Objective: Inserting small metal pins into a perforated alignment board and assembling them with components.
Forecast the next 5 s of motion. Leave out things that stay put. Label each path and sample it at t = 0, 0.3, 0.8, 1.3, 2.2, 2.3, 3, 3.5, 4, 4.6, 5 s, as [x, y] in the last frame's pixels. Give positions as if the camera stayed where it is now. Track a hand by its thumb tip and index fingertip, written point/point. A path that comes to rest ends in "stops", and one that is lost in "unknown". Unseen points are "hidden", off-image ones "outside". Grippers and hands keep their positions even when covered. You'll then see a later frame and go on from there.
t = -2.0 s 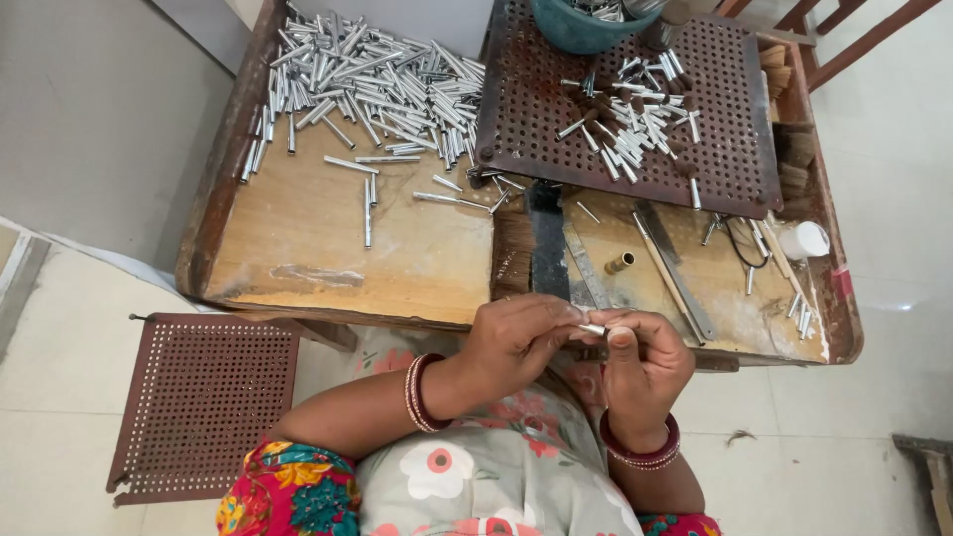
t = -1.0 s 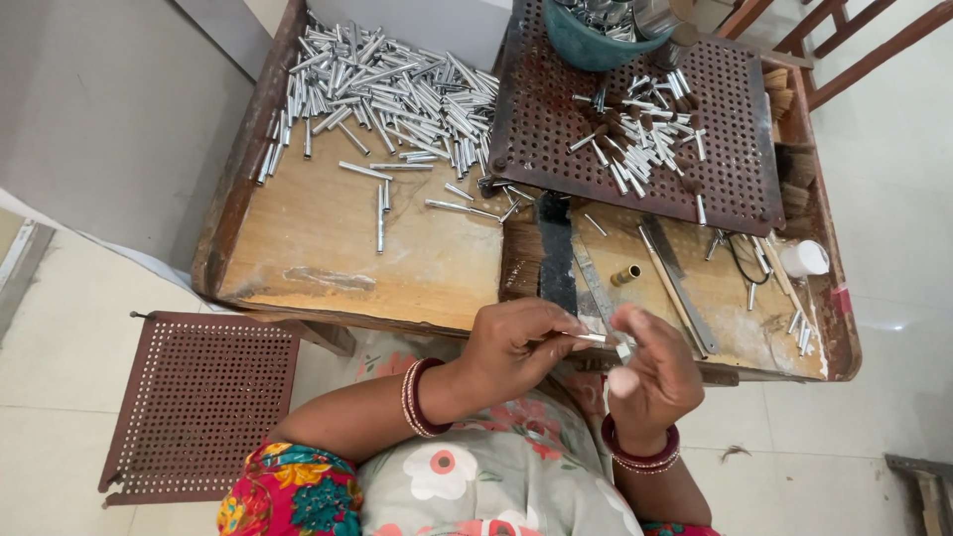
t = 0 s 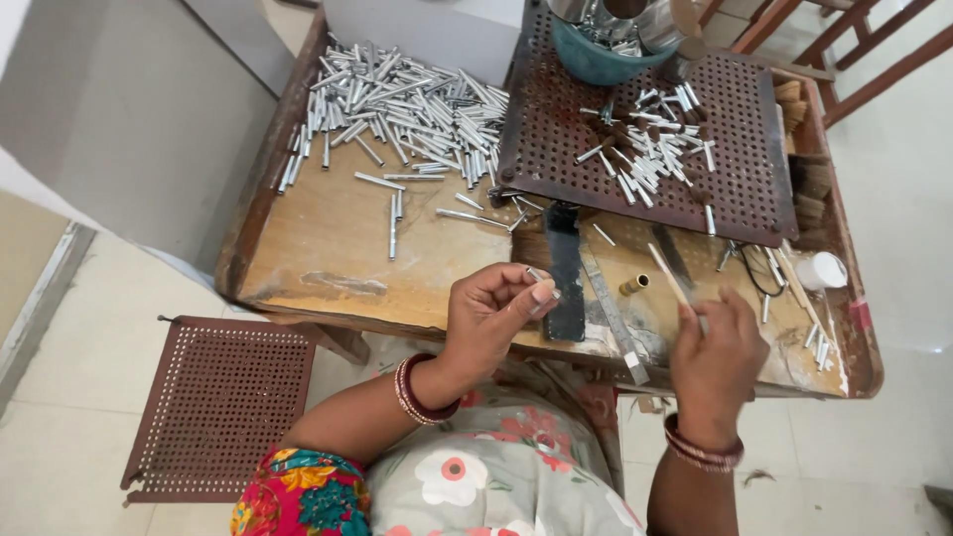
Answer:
silver metal ferrule tube: [542, 283] [566, 302] [548, 291] [600, 364] [589, 368] [596, 365] [620, 394] [652, 408] [676, 333] hidden hidden
thin wooden stick: [677, 292] [629, 362] [646, 323] [666, 267] stops
tuft of brown bristles: hidden hidden [532, 280] [586, 345] [593, 335] [594, 334] [616, 366] [640, 382] [660, 311] hidden hidden
left hand: [541, 292]/[544, 288] [545, 292]/[551, 285] [551, 306]/[550, 306] [587, 354]/[589, 343] [571, 334]/[575, 345] [583, 348]/[580, 355] [610, 388]/[608, 385] [590, 432]/[592, 404] [584, 366]/[586, 349] [556, 342]/[532, 225] [483, 282]/[455, 227]
right hand: [687, 310]/[694, 314] [627, 360]/[642, 354] [662, 328]/[668, 325] [588, 365]/[605, 352] [585, 380]/[599, 374] [589, 376]/[599, 366] [611, 407]/[629, 398] [653, 409]/[655, 398] [683, 337]/[687, 331] [564, 328]/[569, 302] [529, 323]/[532, 314]

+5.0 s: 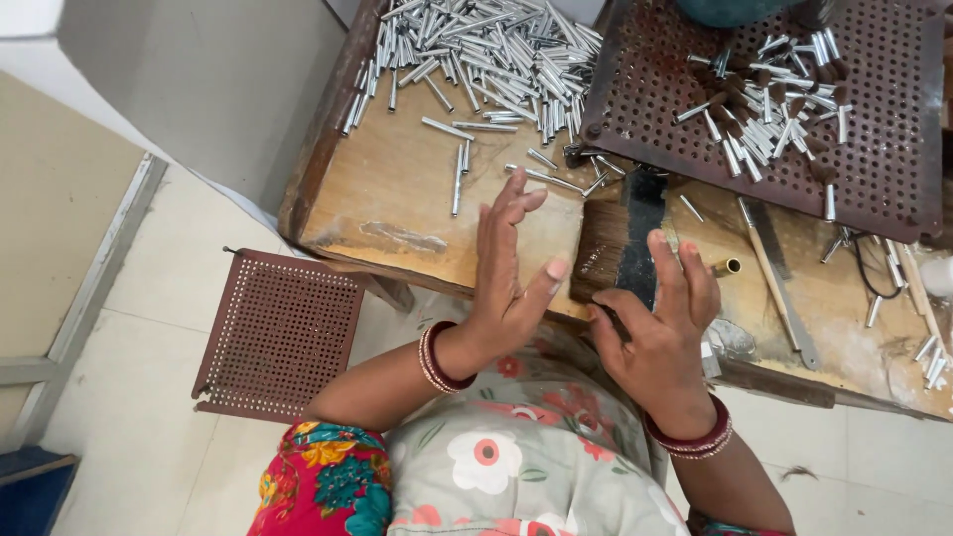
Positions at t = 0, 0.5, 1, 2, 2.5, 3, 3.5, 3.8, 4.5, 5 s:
small brass cylinder mould: [724, 268] [724, 268] [724, 268] [724, 268] [724, 268] [724, 268] [724, 268] [737, 269] [743, 276] [751, 272]
tuft of brown bristles: hidden [585, 289] [643, 311] [671, 347] [750, 269] [739, 278] [738, 270] [737, 266] [743, 272] [749, 269]
left hand: [558, 261]/[535, 196] [575, 303]/[574, 282] [594, 301]/[586, 268] [660, 337]/[649, 337] [673, 383]/[700, 315] [717, 276]/[771, 224] [727, 275]/[784, 187] [643, 264]/[619, 271] [594, 231]/[585, 233] [592, 235]/[582, 234]
right hand: [598, 309]/[604, 300] [590, 290]/[601, 288] [653, 316]/[667, 315] [647, 366]/[677, 324] [768, 266]/[764, 262] [753, 268]/[754, 264] [734, 290]/[820, 239] [721, 268]/[742, 269] stops

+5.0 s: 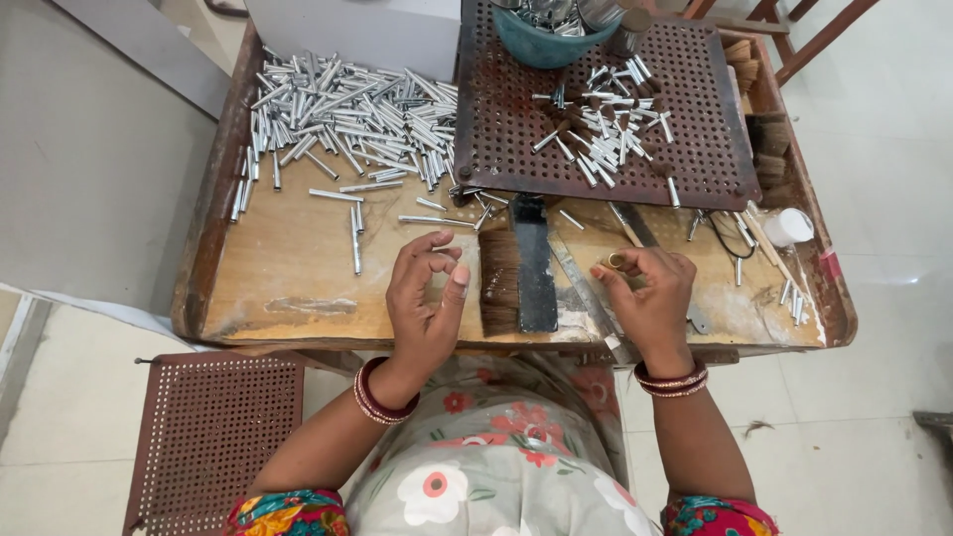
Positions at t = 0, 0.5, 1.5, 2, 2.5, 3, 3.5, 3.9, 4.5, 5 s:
small brass cylinder mould: [615, 264] [605, 260] [591, 260] stops
tuft of brown bristles: [616, 261] [612, 254] [591, 316] [582, 320] [633, 308] [590, 337] [592, 338] [587, 342] [587, 348] [582, 339]
silver metal ferrule tube: hidden hidden hidden hidden hidden [584, 358] [572, 336] [570, 339] [567, 343] [561, 339]
left hand: [463, 267]/[457, 269] [466, 265]/[458, 267] [577, 311]/[569, 317] [575, 308]/[562, 310] [427, 194]/[432, 179] [579, 360]/[581, 355] [552, 338]/[555, 322] [549, 340]/[551, 328] stops
right hand: [595, 267]/[614, 263] [605, 252]/[614, 245] [613, 325]/[610, 310] [593, 314]/[598, 308] [650, 308]/[654, 301] [613, 326]/[610, 319] [608, 338]/[600, 329] [596, 343]/[597, 333] [561, 371]/[587, 320] [592, 397]/[603, 310]

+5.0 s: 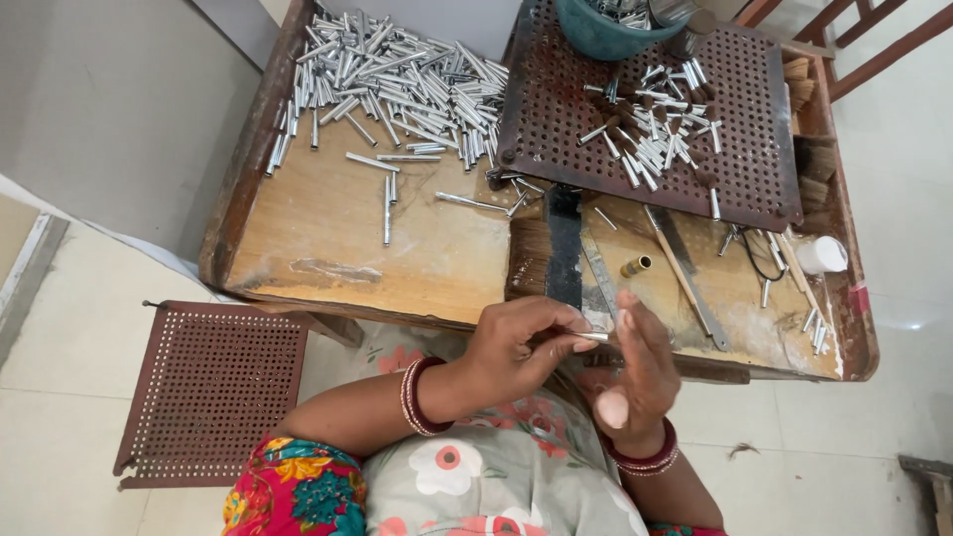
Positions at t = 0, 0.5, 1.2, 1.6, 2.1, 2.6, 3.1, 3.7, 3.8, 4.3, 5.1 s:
thin wooden stick: [677, 270] [677, 270] [691, 291] [631, 350] [673, 274] [679, 259] stops
tuft of brown bristles: [614, 339] hidden hidden hidden [556, 283] hidden hidden [600, 332] [601, 327] [644, 355] [685, 204]
silver metal ferrule tube: [591, 337] [598, 341] [536, 256] [562, 286] [571, 293] [596, 340] [591, 347] [600, 359] [607, 350] [652, 380] [696, 217]
left hand: [579, 340]/[581, 325] [583, 344]/[587, 331] [535, 264]/[538, 260] [544, 276]/[546, 272] [572, 300]/[560, 299] [577, 318]/[584, 313] [575, 313]/[579, 324] [596, 346]/[582, 349] [606, 354]/[591, 357] [598, 407]/[595, 384] [554, 318]/[555, 299]
right hand: [620, 398]/[642, 312] [611, 371]/[624, 329] [689, 324]/[698, 322] [632, 349]/[641, 338] [673, 299]/[683, 285] [593, 350]/[603, 334] [590, 360]/[605, 349] [571, 392]/[586, 384] [599, 385]/[611, 362] [657, 379]/[658, 368] [706, 221]/[704, 217]

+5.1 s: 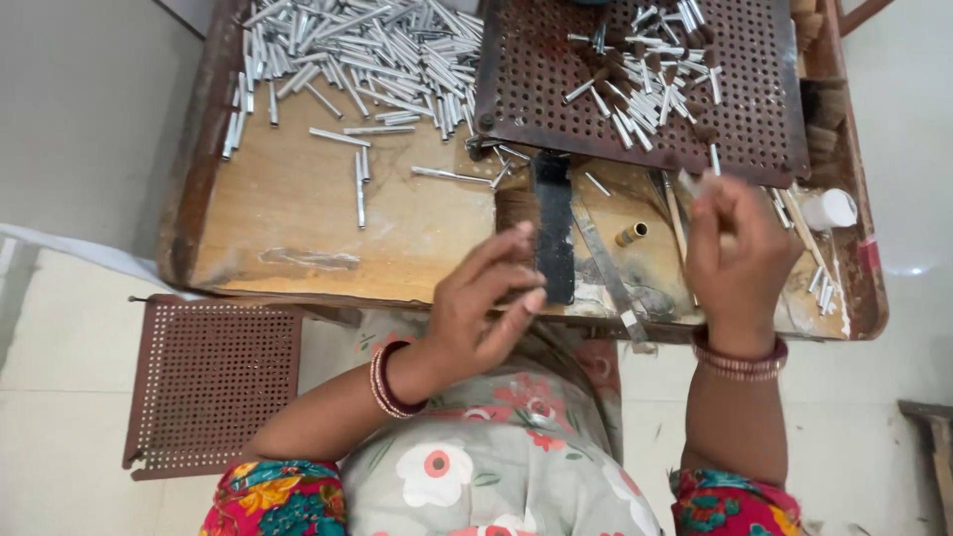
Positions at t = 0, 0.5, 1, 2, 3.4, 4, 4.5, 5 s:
small brass cylinder mould: [631, 234] [631, 234] [631, 234] [631, 234] hidden [648, 230] stops
tuft of brown bristles: hidden hidden [500, 285] [563, 308] hidden [645, 226] stops
left hand: [541, 313]/[540, 292] [538, 308]/[508, 209] [481, 289]/[472, 242] [559, 297]/[547, 301] [636, 257]/[673, 164] [531, 236]/[512, 248] [523, 232]/[507, 216] [515, 230]/[500, 218]
right hand: [705, 195]/[703, 190] [558, 294]/[564, 273] [509, 283]/[515, 278] [571, 297]/[581, 289] [624, 268]/[672, 197] [624, 238]/[646, 227] stops

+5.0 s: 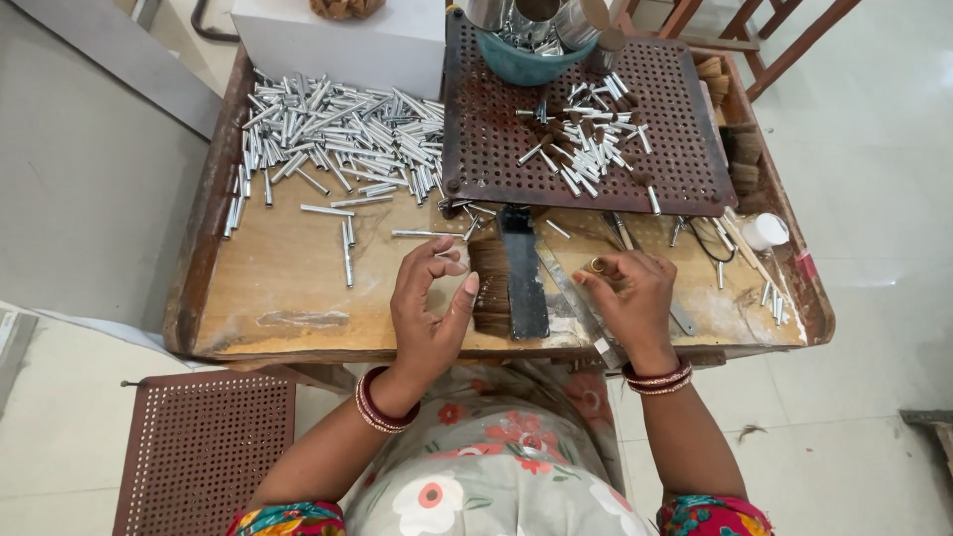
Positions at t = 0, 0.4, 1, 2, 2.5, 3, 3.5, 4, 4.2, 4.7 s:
small brass cylinder mould: [599, 268] [598, 264] [575, 270] stops
tuft of brown bristles: [599, 265] [599, 262] [608, 280] [569, 317] [610, 308] [614, 317] [576, 341] stops
silver metal ferrule tube: hidden hidden hidden hidden hidden hidden [570, 363] [553, 342] stops
left hand: [473, 278]/[459, 269] [471, 285]/[457, 276] [511, 289]/[505, 264] [539, 297]/[529, 287] [372, 172]/[377, 171] [368, 167]/[367, 153] [562, 369]/[561, 366] [528, 347]/[535, 330] [529, 348]/[532, 332] [527, 343]/[527, 335]
right hand: [577, 276]/[595, 271] [584, 270]/[597, 256] [636, 282]/[632, 274] [580, 312]/[587, 309] [618, 305]/[625, 301] [624, 315]/[627, 310] [595, 332]/[592, 329] [581, 339]/[579, 333] [574, 342]/[575, 337] [561, 398]/[584, 301]

